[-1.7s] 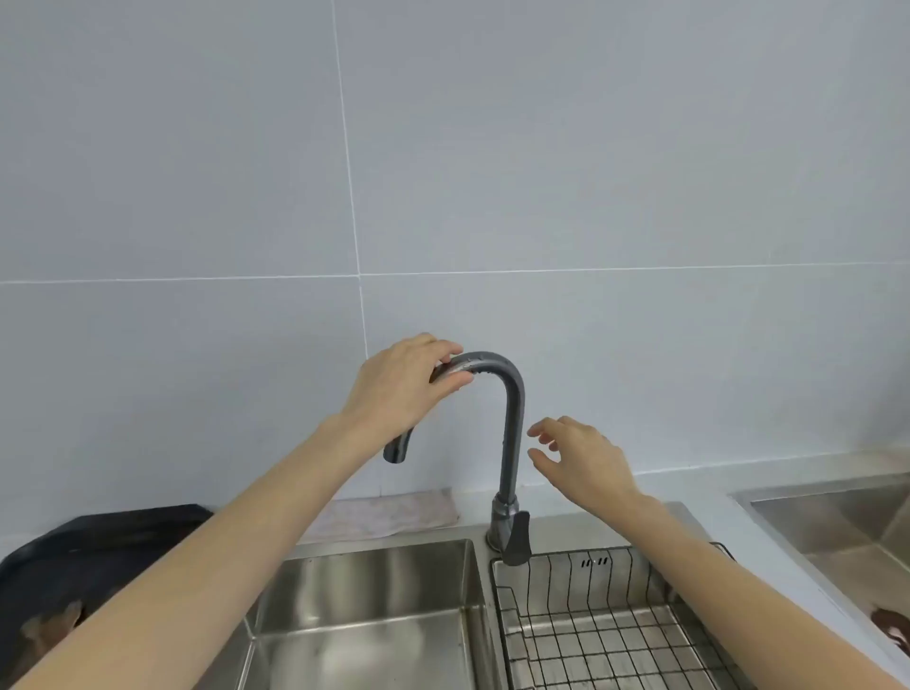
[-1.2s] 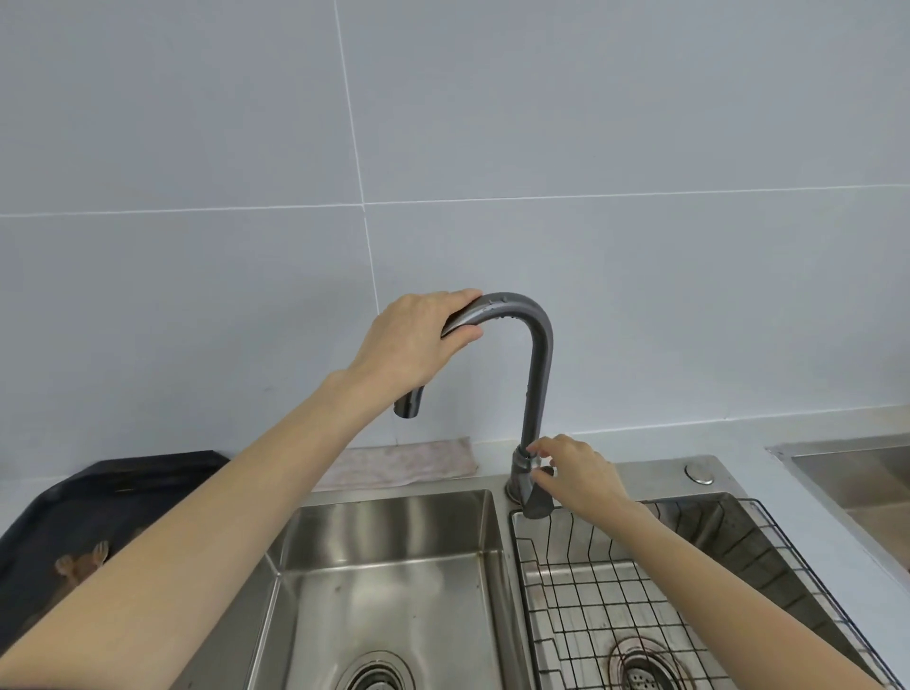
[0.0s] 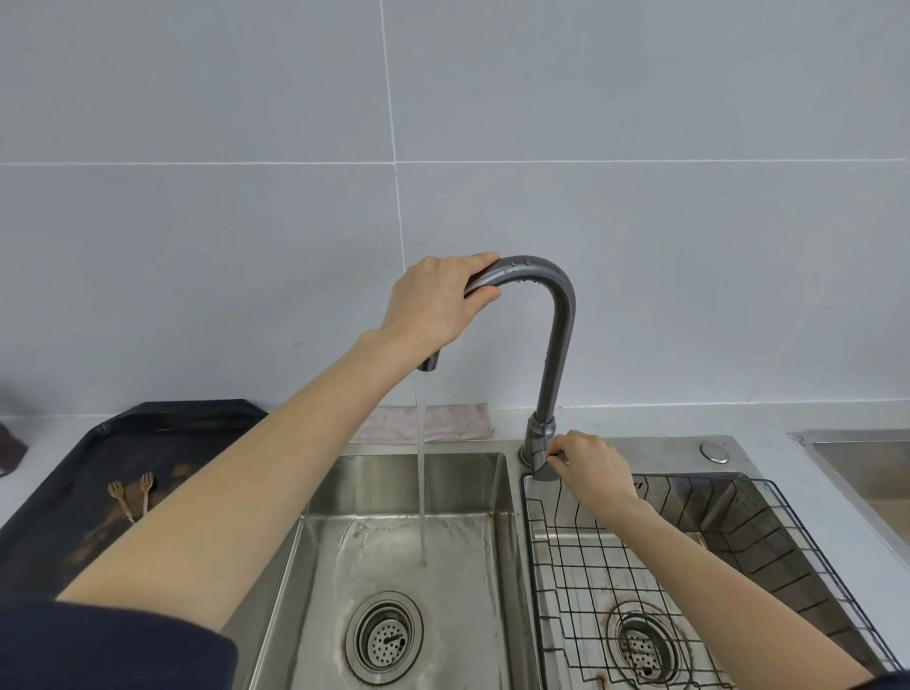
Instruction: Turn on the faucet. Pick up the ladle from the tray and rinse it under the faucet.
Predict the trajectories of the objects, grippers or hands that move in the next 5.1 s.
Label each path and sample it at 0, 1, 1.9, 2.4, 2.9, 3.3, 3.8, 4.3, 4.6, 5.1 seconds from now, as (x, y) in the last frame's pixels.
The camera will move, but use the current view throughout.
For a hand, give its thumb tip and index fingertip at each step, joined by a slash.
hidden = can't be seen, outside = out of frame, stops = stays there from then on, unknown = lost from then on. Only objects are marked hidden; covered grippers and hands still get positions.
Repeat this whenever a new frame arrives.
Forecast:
twisted metal ladle with fork end: (145, 504) (145, 504) (145, 504) (122, 558) (123, 560) (141, 539) (288, 535) (389, 525) (398, 523) (389, 529)
left hand: (495, 277)/(499, 243) (310, 481)/(303, 413) (146, 560)/(144, 570) (157, 558)/(140, 571) (141, 564)/(139, 577) (157, 535)/(162, 532) (293, 537)/(306, 524) (389, 542)/(389, 539) (400, 536)/(404, 538) (388, 537)/(401, 521)
right hand: (559, 448)/(552, 455) (384, 539)/(406, 467) (169, 574)/(186, 565) (162, 571)/(181, 566) (142, 572)/(167, 566) (138, 554)/(157, 564) (311, 504)/(308, 508) (413, 462)/(406, 459) (417, 441)/(416, 436) (418, 415)/(421, 412)

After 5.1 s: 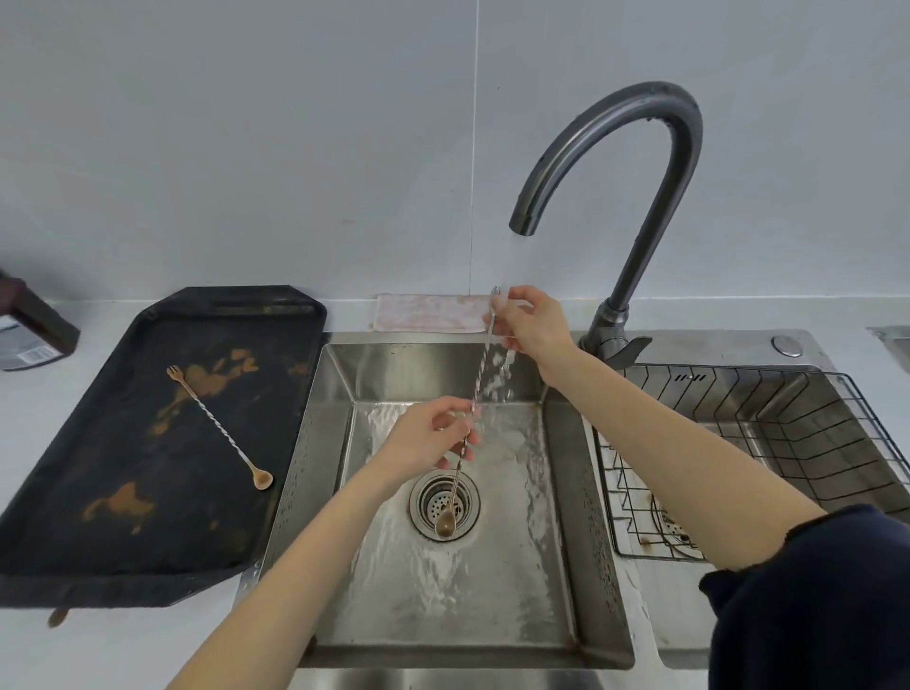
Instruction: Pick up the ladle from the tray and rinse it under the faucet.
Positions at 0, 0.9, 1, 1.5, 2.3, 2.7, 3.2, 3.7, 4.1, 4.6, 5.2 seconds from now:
twisted metal ladle with fork end: (472, 410) (502, 372) (508, 377) (508, 390) (507, 374) (491, 319) (438, 276) (434, 334) (441, 412) (446, 473) (446, 486)
left hand: (472, 417)/(483, 402) (513, 341)/(515, 347) (519, 339)/(520, 345) (509, 302)/(522, 317) (515, 278)/(525, 280) (476, 224)/(489, 226) (365, 228)/(366, 234) (348, 326)/(356, 316) (364, 402)/(370, 396) (379, 465)/(388, 466) (381, 482)/(389, 487)
right hand: (495, 298)/(496, 296) (506, 437)/(512, 446) (510, 443)/(514, 451) (507, 455)/(517, 460) (505, 433)/(509, 436) (492, 368)/(494, 369) (502, 305)/(501, 310) (510, 342)/(506, 341) (511, 417)/(508, 419) (503, 471)/(504, 472) (499, 479)/(495, 474)

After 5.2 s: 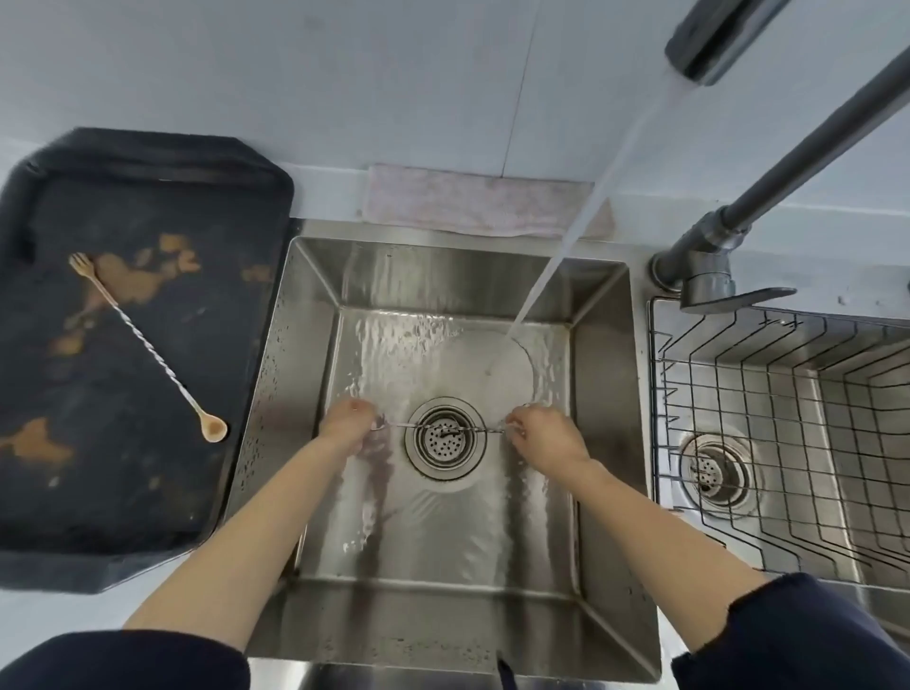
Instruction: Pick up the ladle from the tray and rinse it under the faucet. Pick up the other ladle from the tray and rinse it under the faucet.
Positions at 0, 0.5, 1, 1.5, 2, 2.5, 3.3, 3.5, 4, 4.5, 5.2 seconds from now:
twisted metal ladle with fork end: (148, 347) (148, 347) (148, 347) (143, 348) (127, 352) (149, 335) (528, 372) (561, 379) (565, 390) (560, 394) (523, 326)
left hand: (371, 418)/(381, 423) (350, 395)/(359, 384) (143, 378)/(157, 380) (173, 350)/(155, 370) (167, 367)/(158, 385) (164, 310)/(179, 313) (547, 278)/(552, 282) (581, 256)/(589, 272) (567, 250)/(583, 259) (571, 302)/(571, 294) (476, 342)/(482, 347)
right hand: (513, 425)/(507, 415) (432, 429)/(439, 400) (223, 411)/(239, 405) (180, 394)/(210, 369) (178, 415)/(196, 392) (230, 425)/(221, 416) (530, 461)/(520, 443) (547, 458)/(545, 449) (551, 476)/(565, 476) (545, 479)/(564, 479) (573, 327)/(561, 306)

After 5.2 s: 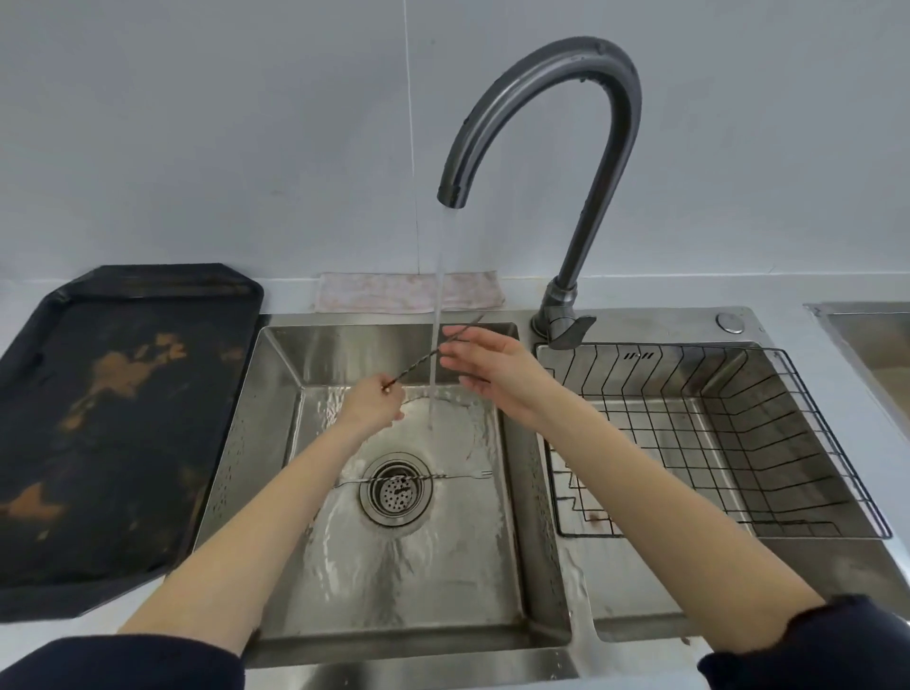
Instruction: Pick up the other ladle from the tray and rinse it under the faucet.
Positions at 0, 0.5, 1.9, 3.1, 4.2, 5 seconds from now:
twisted metal ladle with fork end: (424, 359) (416, 373) (443, 336) (441, 324) (372, 400) (404, 498)
left hand: (398, 381)/(406, 387) (402, 407)/(412, 421) (443, 295)/(448, 322) (396, 261)/(426, 275) (311, 386)/(322, 389) (358, 512)/(371, 518)
right hand: (450, 350)/(438, 336) (420, 312)/(422, 314) (432, 257)/(425, 254) (478, 322)/(466, 308) (439, 394)/(437, 396) (464, 470)/(456, 474)

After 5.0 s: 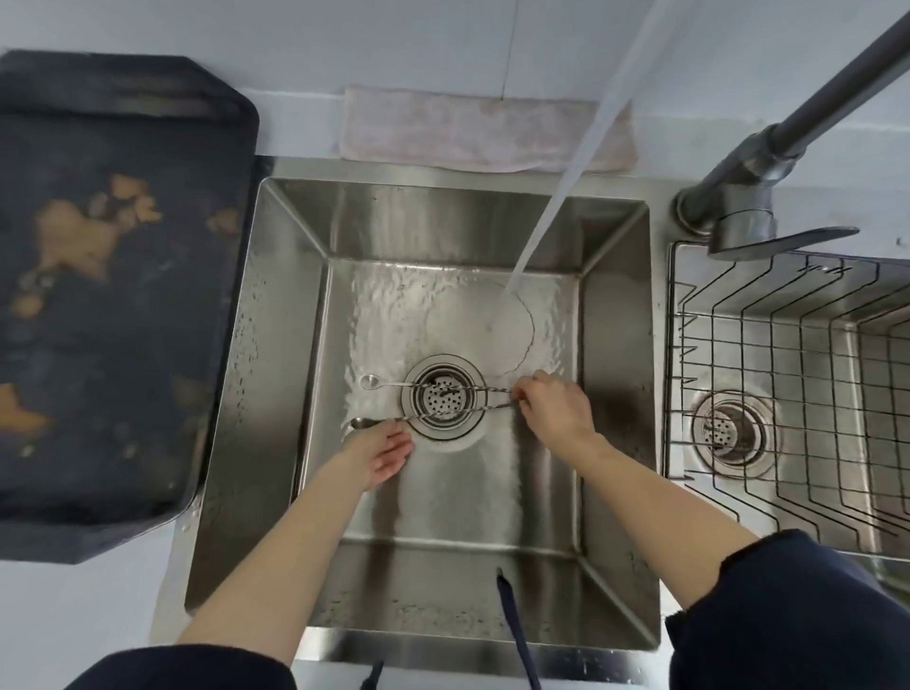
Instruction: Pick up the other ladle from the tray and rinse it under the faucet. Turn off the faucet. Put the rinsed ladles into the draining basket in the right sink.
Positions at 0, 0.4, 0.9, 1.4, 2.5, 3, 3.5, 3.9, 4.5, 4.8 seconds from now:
dark gray faucet lever: (779, 243) (779, 243) (779, 243) (778, 231) (755, 213) (784, 228) stops
left hand: (399, 422)/(413, 428) (424, 409)/(426, 410) (504, 276)/(490, 255) unknown
right hand: (529, 392)/(517, 391) (541, 386)/(525, 369) (634, 349)/(612, 314) (856, 229)/(838, 193) (801, 214)/(780, 156) (534, 359)/(521, 329) (506, 401)/(496, 391) (499, 403)/(489, 394) (505, 400)/(496, 386) (534, 398)/(517, 381)

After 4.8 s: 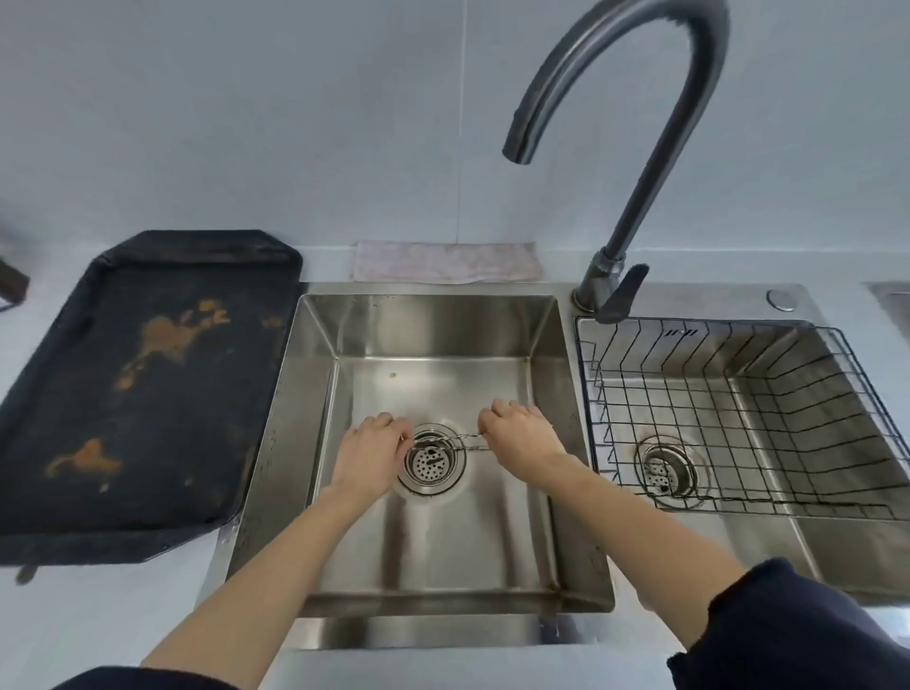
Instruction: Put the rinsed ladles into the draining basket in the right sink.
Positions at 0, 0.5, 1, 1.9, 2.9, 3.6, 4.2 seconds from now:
twisted metal ladle with fork end: (448, 438) (503, 429) (650, 424) (683, 396) (662, 401) (687, 402) (687, 402)
left hand: (410, 431)/(408, 428) (466, 425)/(465, 421) (623, 428)/(618, 420) (669, 391)/(670, 383) (660, 383)/(660, 368) (490, 404)/(489, 368) (405, 429)/(407, 401)
right hand: (495, 425)/(483, 418) (569, 422)/(553, 412) (732, 426)/(706, 415) (756, 394)/(739, 390) (730, 392)/(713, 372) (572, 395)/(561, 362) (481, 419)/(471, 400)

